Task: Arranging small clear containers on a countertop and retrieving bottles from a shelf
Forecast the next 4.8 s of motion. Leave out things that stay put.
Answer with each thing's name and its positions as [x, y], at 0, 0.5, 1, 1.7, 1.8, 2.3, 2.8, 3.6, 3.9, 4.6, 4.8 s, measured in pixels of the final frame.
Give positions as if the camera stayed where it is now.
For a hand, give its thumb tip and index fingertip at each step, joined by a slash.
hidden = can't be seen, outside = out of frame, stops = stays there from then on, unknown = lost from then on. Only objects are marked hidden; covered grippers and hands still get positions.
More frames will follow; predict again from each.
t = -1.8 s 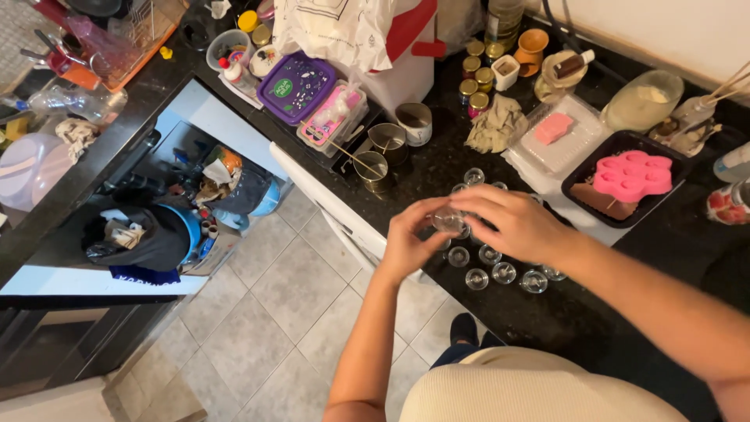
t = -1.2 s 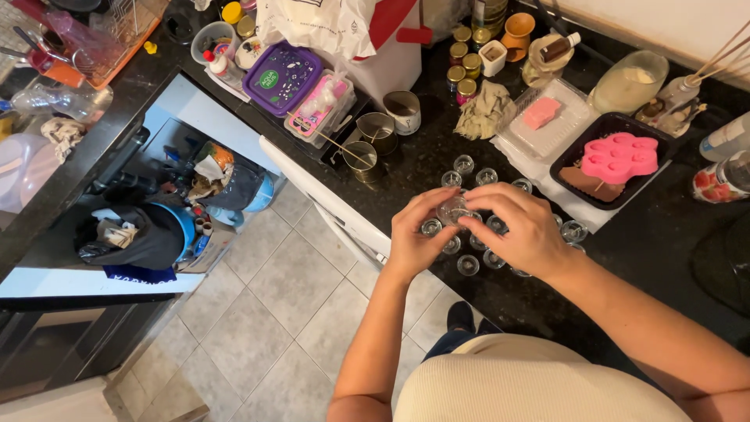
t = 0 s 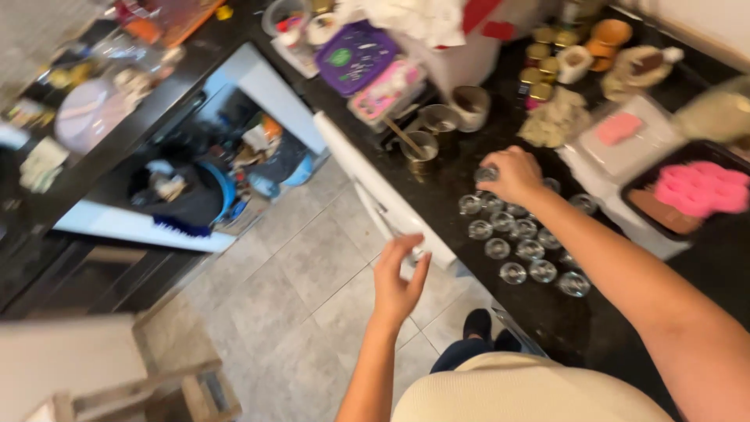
left hand: [430, 254]/[426, 238] outside outside outside outside outside outside outside outside outside outside
right hand: [480, 185]/[484, 165] [411, 200]/[415, 173] unknown

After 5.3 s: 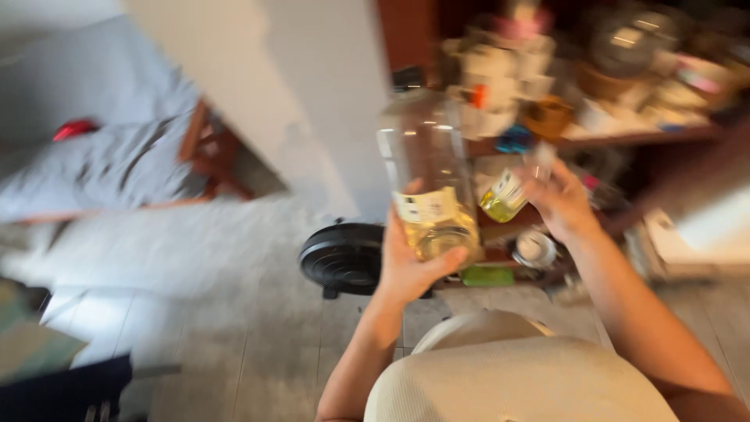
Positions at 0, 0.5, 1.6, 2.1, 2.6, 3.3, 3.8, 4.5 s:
large clear bottle with black cap: [428, 176] [476, 173] [373, 163] [363, 170] [365, 170] [371, 181] [371, 188] [365, 201]
small bottle of yellow liquid with white cap: [513, 190] [612, 167] [476, 197] [467, 194] [457, 191] stops
left hand: [464, 255]/[418, 185] [504, 258]/[469, 176] [426, 239]/[373, 177] [419, 237]/[361, 181] [419, 239]/[366, 183] [427, 254]/[372, 191] [422, 255]/[369, 196] [405, 256]/[362, 207]
right hand: [522, 188]/[530, 162] [648, 168]/[595, 118] [466, 206]/[480, 181] [442, 175]/[439, 164] [450, 162]/[445, 156] [449, 189]/[450, 169] [432, 175]/[434, 167] [436, 158]/[422, 153]

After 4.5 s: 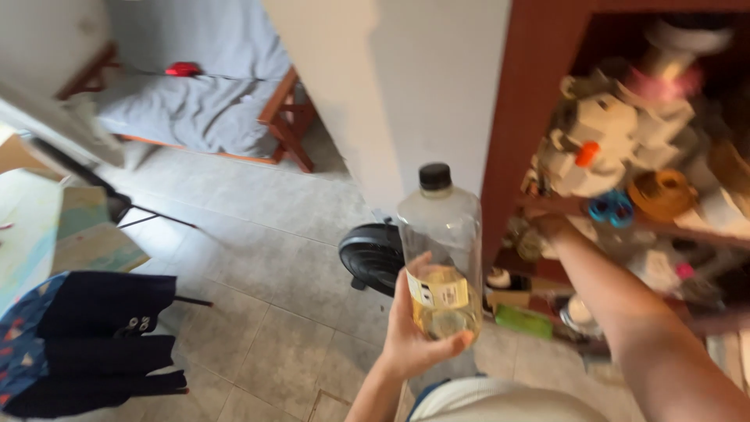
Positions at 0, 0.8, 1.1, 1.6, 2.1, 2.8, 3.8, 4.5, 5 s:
large clear bottle with black cap: [441, 260] [480, 273] [455, 263] [420, 286] [404, 279] [439, 299] [423, 302] [541, 282] [524, 232]
small bottle of yellow liquid with white cap: [530, 244] [530, 244] [530, 244] [530, 244] [530, 244] [530, 248] [503, 259] [636, 360] outside
left hand: [469, 335]/[433, 258] [490, 372]/[471, 266] [473, 363]/[450, 260] [447, 365]/[415, 279] [436, 347]/[400, 277] [464, 383]/[434, 293] [460, 376]/[418, 297] [547, 304]/[512, 268] [547, 256]/[508, 236]
right hand: [512, 194]/[498, 184] [568, 264]/[593, 234] [561, 260]/[583, 243] [505, 204]/[509, 209] [491, 182]/[486, 189] [525, 262]/[542, 233] [500, 262]/[502, 253] [631, 379]/[629, 343] outside

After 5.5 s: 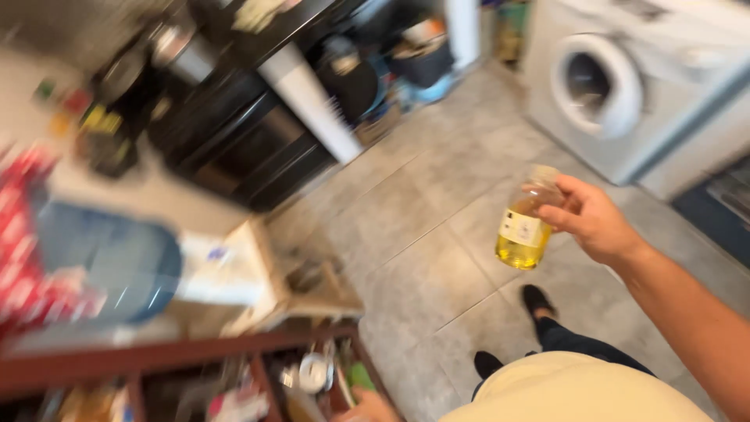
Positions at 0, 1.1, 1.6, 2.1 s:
small bottle of yellow liquid with white cap: [527, 223] outside outside hidden
left hand: [354, 395]/[328, 412] outside outside outside
right hand: [541, 211]/[528, 188] outside outside unknown

